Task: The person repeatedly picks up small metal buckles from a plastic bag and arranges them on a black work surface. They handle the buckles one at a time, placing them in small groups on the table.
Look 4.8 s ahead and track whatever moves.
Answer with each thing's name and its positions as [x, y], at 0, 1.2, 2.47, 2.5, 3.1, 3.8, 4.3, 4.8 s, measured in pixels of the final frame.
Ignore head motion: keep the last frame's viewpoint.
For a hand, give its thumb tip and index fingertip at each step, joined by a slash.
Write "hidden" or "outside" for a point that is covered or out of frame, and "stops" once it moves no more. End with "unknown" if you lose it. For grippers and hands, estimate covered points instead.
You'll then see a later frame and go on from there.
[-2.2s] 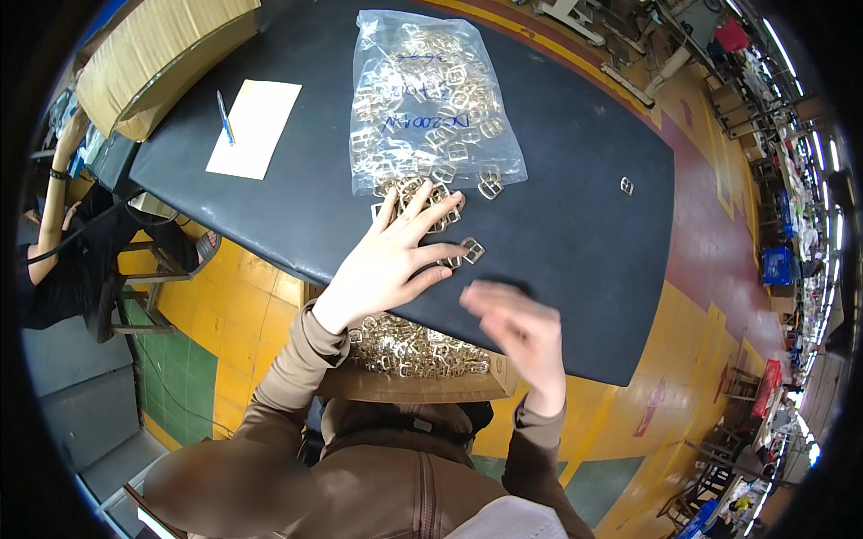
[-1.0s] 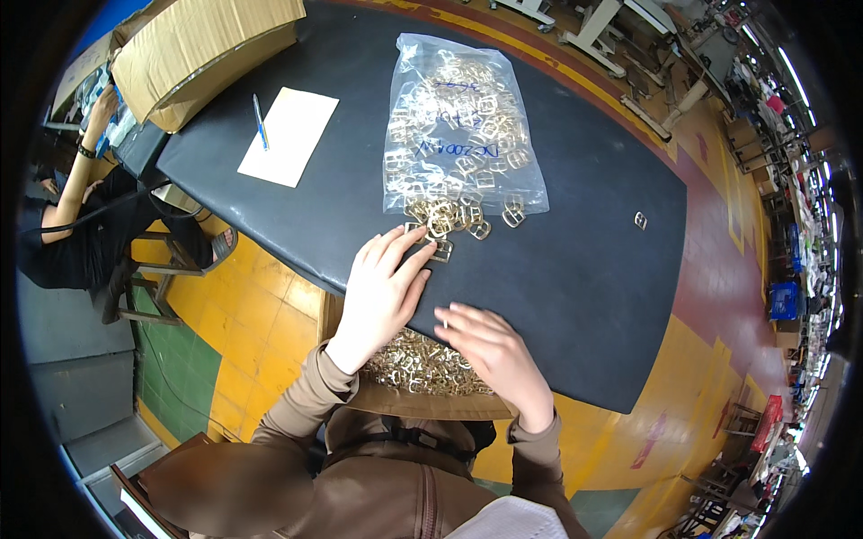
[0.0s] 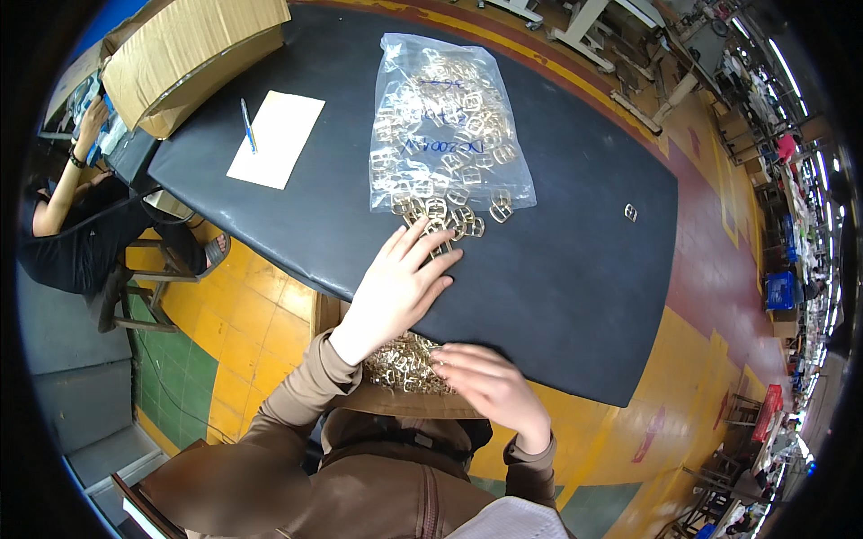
gold metal buckle: hidden [452, 266] [461, 295] [461, 302] hidden hidden hidden hidden
gold metal buckle: hidden hidden [436, 214] [436, 214] [451, 240] [453, 244] hidden hidden
gold metal buckle: hidden hidden [442, 235] [443, 235] [454, 277] hidden hidden hidden
left hand: [447, 281]/[456, 254] [424, 296]/[436, 276] [424, 288]/[445, 278] [424, 284]/[445, 274] [435, 297]/[455, 274] [449, 279]/[455, 240] [415, 272]/[415, 228] [429, 302]/[446, 259]
right hand: [450, 377]/[438, 360] [455, 365]/[450, 347] [472, 325]/[465, 300] [474, 334]/[466, 309] [467, 313]/[468, 282] [473, 358]/[466, 336] [413, 308]/[413, 268] [460, 333]/[462, 296]

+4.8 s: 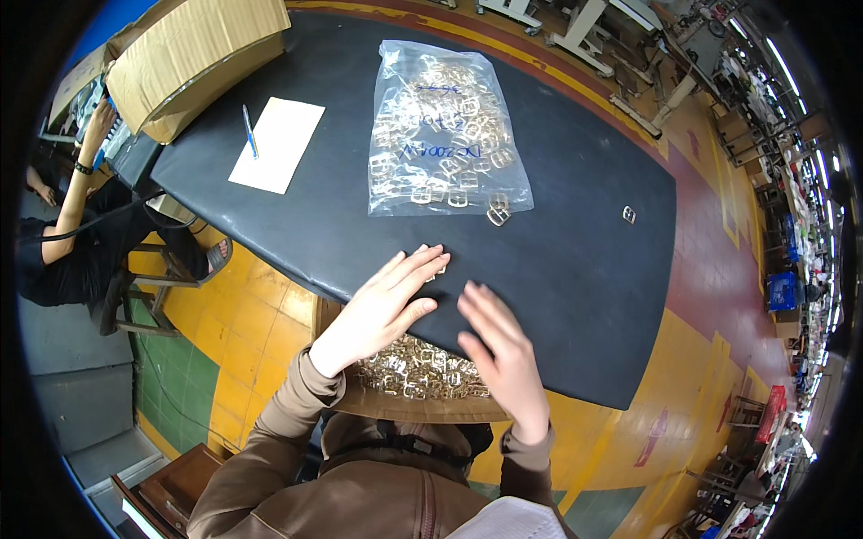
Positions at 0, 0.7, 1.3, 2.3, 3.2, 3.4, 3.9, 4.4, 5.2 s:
left hand: [428, 305]/[444, 263] [496, 249]/[508, 207] [439, 245]/[445, 202] [416, 274]/[427, 258] [412, 273]/[420, 258] [399, 256]/[408, 241] [453, 240]/[454, 188] [470, 272]/[484, 229] [437, 286]/[451, 261]
right hand: [459, 335]/[460, 299] [447, 384]/[438, 361] [427, 330]/[427, 290] [448, 276]/[443, 241] [419, 383]/[402, 356] [423, 302]/[429, 260] [433, 384]/[421, 365] [467, 357]/[463, 337] [454, 363]/[445, 344]

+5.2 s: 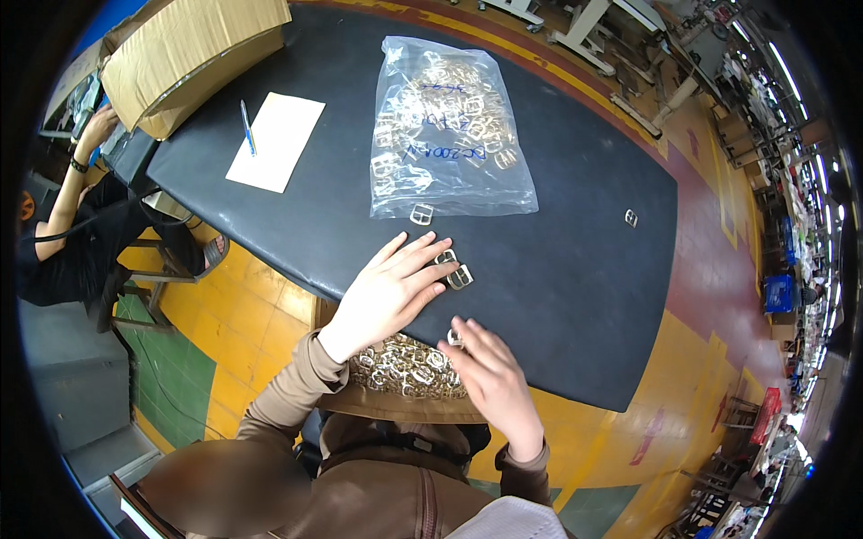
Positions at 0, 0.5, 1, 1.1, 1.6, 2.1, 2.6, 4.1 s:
left hand: [438, 288]/[452, 262] [420, 257]/[429, 220] [417, 266]/[420, 233] [424, 262]/[425, 222] [434, 257]/[437, 220] [437, 260]/[425, 212] [436, 270]/[439, 235] [452, 287]/[461, 264]
right hand: [454, 365]/[445, 346] [430, 293]/[428, 260] [457, 393]/[444, 363] [470, 348]/[464, 312] [459, 126]/[485, 99] [445, 247]/[443, 211] [507, 312]/[509, 291] [514, 302]/[534, 273]

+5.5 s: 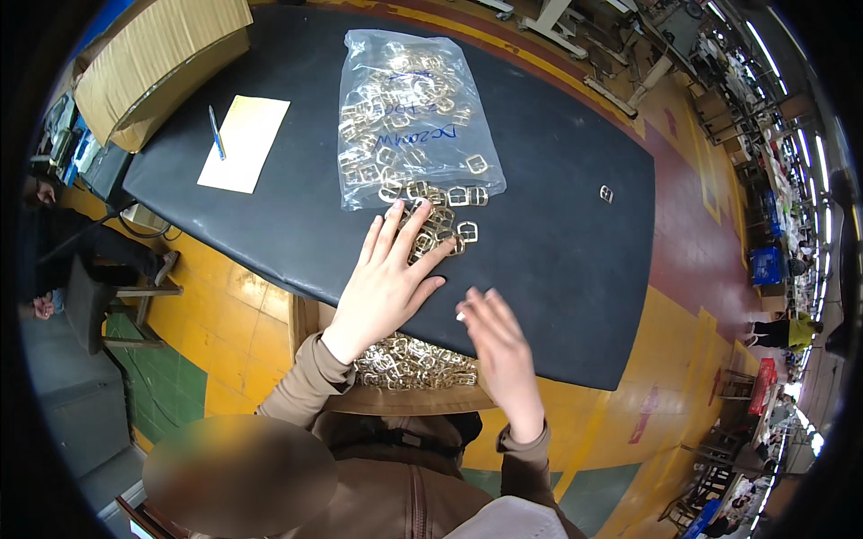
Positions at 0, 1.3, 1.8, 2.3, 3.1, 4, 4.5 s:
gold metal buckle: [467, 232] [467, 232] [470, 250] hidden hidden hidden hidden
gold metal buckle: hidden [415, 264] [435, 281] hidden hidden hidden hidden
left hand: [440, 279]/[448, 239] [389, 264]/[400, 252] [392, 300]/[417, 290] [408, 291]/[429, 270] [406, 285]/[420, 270] [411, 279]/[419, 261] [362, 264]/[378, 244]
right hand: [475, 330]/[463, 306] [444, 338]/[436, 308] [449, 276]/[466, 236] [426, 357]/[418, 331] [426, 331]/[420, 300] [456, 294]/[453, 268] [462, 254]/[464, 230]

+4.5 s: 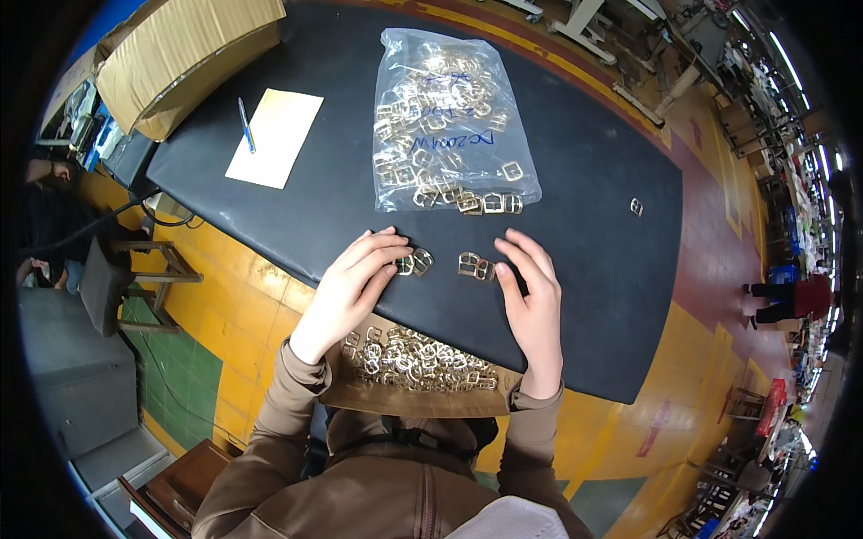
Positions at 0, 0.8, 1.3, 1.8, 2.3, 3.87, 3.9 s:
gold metal buckle: [512, 203] [512, 203] [512, 203] [504, 211] [478, 292] hidden hidden
left hand: [391, 270]/[409, 251] [377, 265]/[391, 236] [482, 246]/[491, 199] [444, 272]/[454, 235] [439, 266]/[450, 231] [424, 235]/[442, 202] [428, 232]/[446, 197]
right hand: [493, 266]/[496, 241] [391, 283]/[394, 242] [465, 376]/[453, 342] [482, 251]/[487, 208] [460, 330]/[456, 290] [449, 327]/[437, 308] [454, 342]/[439, 326]

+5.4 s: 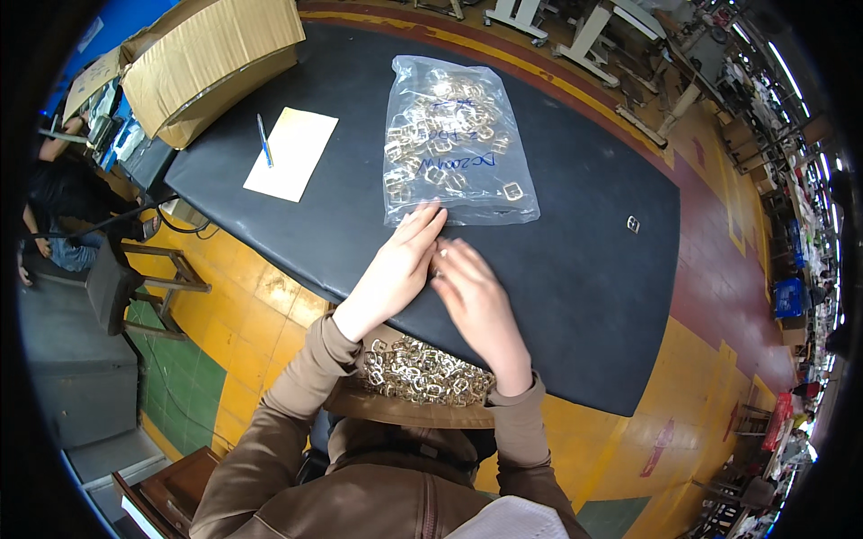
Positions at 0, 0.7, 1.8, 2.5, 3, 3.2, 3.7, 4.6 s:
left hand: [430, 245]/[443, 212] [474, 259]/[484, 215] [430, 299]/[447, 295] [417, 264]/[425, 241] [431, 287]/[442, 266] [438, 307]/[457, 286] [453, 241]/[459, 209] [458, 295]/[480, 259]
right hand: [435, 281]/[436, 254] [495, 368]/[488, 348] [463, 310]/[456, 280] [457, 280]/[448, 253] [458, 376]/[443, 350] [476, 354]/[472, 321] [433, 372]/[423, 347] [490, 313]/[498, 280]

